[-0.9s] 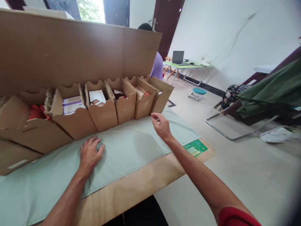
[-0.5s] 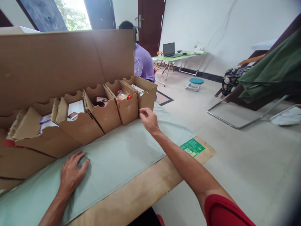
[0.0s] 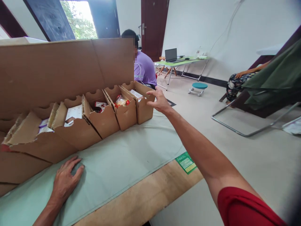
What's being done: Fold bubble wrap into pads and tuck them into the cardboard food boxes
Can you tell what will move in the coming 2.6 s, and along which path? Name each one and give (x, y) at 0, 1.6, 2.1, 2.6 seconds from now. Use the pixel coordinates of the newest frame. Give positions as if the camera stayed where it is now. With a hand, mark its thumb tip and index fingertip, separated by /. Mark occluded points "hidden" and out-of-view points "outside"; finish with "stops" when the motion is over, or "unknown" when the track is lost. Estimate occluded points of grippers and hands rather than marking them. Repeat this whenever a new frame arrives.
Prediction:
left hand: (81, 165)/(81, 160) (92, 170)/(94, 163) (92, 170)/(95, 163) (94, 173)/(94, 162)
right hand: (147, 102)/(145, 93) (122, 102)/(128, 104) unknown

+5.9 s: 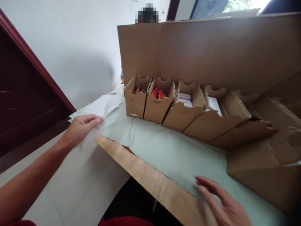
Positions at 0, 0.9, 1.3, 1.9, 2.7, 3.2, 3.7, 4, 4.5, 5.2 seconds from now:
clear bubble wrap sheet: (96, 122) (191, 205) (195, 219) (191, 188) (190, 182) (166, 168) (175, 178) (170, 175) (172, 174) (179, 180)
left hand: (103, 120)/(103, 122) (168, 196)/(168, 205) (158, 180)/(164, 198) (173, 174)/(163, 185) (163, 184)/(153, 200) (138, 166)/(131, 170) (152, 162)/(151, 147) (158, 165)/(160, 152) (164, 163)/(166, 151) (146, 163)/(152, 152)
right hand: (190, 186)/(186, 179) (218, 225)/(206, 214) outside (238, 202)/(231, 191) (194, 143)/(191, 147) (202, 190)/(197, 184) (216, 197)/(208, 189) (192, 184)/(191, 169) (183, 171)/(182, 158) outside/(241, 216)

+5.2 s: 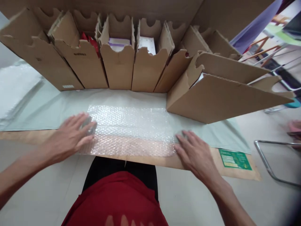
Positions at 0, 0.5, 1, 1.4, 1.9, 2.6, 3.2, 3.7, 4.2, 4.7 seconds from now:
clear bubble wrap sheet: (129, 131) (125, 132) (124, 132) (120, 132) (122, 132) (126, 131) (121, 132) (124, 133) (124, 132) (124, 136)
left hand: (95, 132)/(100, 118) (97, 154)/(108, 138) (111, 150)/(122, 137) (159, 150)/(166, 145) (170, 150)/(174, 140) (169, 150)/(175, 140) (167, 152)/(175, 141) (156, 144)/(163, 136) (162, 144)/(167, 134) (166, 154)/(171, 141)
right hand: (171, 141)/(171, 131) (169, 158)/(164, 146) (181, 169)/(175, 161) (178, 157)/(174, 154) (179, 157)/(174, 157) (180, 164)/(174, 158) (182, 168)/(171, 162) (183, 165)/(173, 160) (201, 158)/(192, 152) (170, 120)/(167, 119)

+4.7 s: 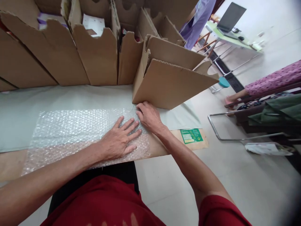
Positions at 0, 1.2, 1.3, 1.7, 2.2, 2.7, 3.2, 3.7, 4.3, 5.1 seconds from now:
clear bubble wrap sheet: (89, 138) (103, 134) (103, 135) (97, 136) (91, 137) (91, 132) (92, 124) (94, 124) (91, 124) (92, 128)
left hand: (137, 146)/(141, 132) (134, 145)/(135, 123) (122, 141)/(122, 121) (49, 154)/(47, 128) (45, 167)/(59, 152) (41, 149)/(48, 141) (43, 132)/(43, 133) (45, 130)/(44, 131) (85, 140)/(87, 124) (69, 139)/(77, 136)
right hand: (138, 111)/(136, 110) (138, 120)/(132, 113) (136, 123)/(130, 114) (134, 129)/(131, 113) (135, 159)/(131, 138) (142, 135)/(140, 134) (141, 122)/(142, 124) (140, 119)/(143, 115) (140, 119)/(143, 112) (142, 133)/(144, 135)

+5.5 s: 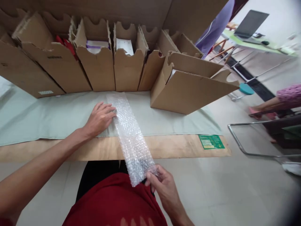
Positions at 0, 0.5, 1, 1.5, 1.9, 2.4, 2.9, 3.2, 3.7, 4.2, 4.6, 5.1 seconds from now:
clear bubble wrap sheet: (132, 138) (124, 134) (120, 118) (119, 116) (119, 117) (117, 121) (115, 117) (115, 122) (113, 120) (118, 136) (149, 142) (295, 48)
left hand: (108, 117)/(114, 119) (109, 140)/(120, 138) (114, 135)/(118, 129) (109, 132)/(111, 120) (113, 136)/(114, 125) (110, 139)/(113, 136) (109, 126)/(108, 120) (111, 136)/(112, 128) (108, 120)/(104, 115) (116, 136)/(108, 119) (146, 142)/(144, 118) (176, 80)/(187, 65)
right hand: (147, 168)/(150, 174) (134, 169)/(133, 174) (135, 123)/(126, 129) (126, 130)/(122, 125) (127, 138)/(121, 133) (126, 138)/(123, 130) (125, 133)/(121, 125) (123, 132)/(118, 127) (121, 131)/(117, 123) (125, 143)/(124, 128) (149, 145)/(144, 134) outside

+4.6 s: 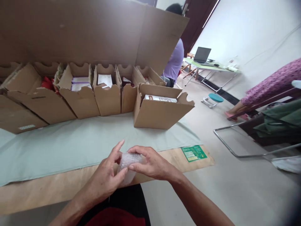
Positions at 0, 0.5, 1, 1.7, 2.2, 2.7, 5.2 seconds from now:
cardboard box holding white Super Meal pack: (161, 108) (160, 109) (162, 109) (161, 109) (161, 109) (159, 112) (186, 127)
clear bubble wrap sheet: (129, 164) (201, 88) (150, 92) (142, 97) hidden hidden (181, 143)
left hand: (127, 165)/(124, 140) (143, 106)/(149, 95) (142, 106)/(150, 104) (140, 106)/(149, 100) (142, 115)/(140, 100) unknown
right hand: (127, 168)/(124, 157) (203, 87)/(203, 84) (152, 86)/(155, 86) (143, 98)/(145, 99) (186, 90)/(185, 93) (177, 117)/(177, 110) (201, 151)/(191, 143)

